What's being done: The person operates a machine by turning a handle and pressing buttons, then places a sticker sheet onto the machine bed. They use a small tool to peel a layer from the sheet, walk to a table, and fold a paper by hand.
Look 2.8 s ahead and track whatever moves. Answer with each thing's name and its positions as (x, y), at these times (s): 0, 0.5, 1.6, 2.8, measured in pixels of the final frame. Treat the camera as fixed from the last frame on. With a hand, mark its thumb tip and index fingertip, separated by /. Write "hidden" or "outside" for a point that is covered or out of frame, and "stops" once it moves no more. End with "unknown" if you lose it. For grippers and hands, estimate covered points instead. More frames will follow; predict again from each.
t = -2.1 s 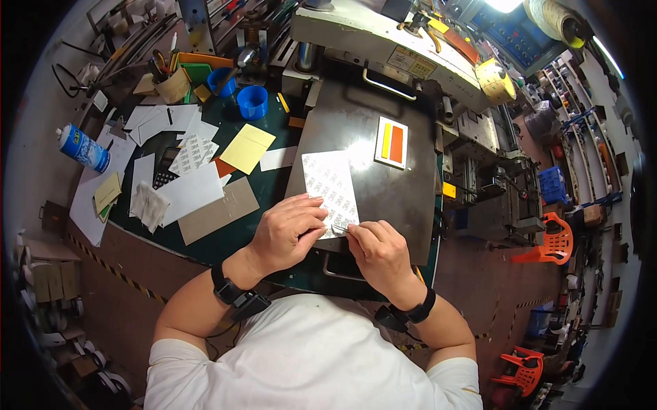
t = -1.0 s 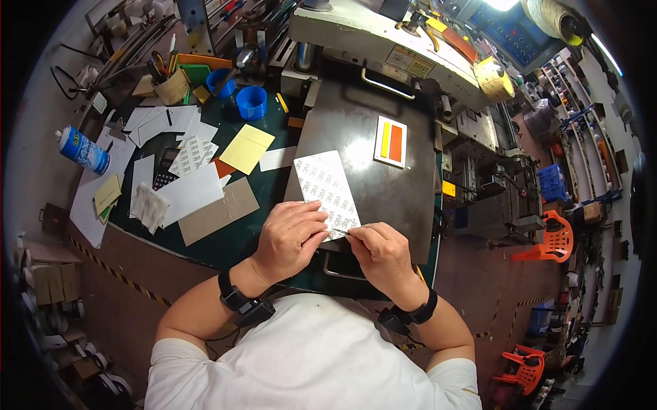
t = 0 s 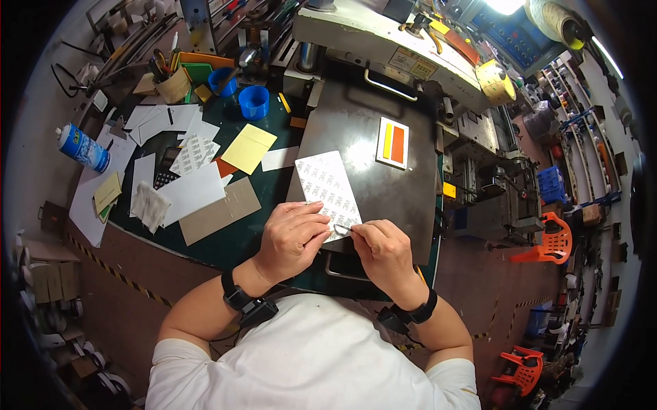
small metal tweezers: (346, 228) (344, 233) (345, 227) (338, 242)
right hand: (354, 234)/(355, 229) (349, 239)/(352, 234) (354, 234)/(354, 229) (344, 247)/(347, 242)

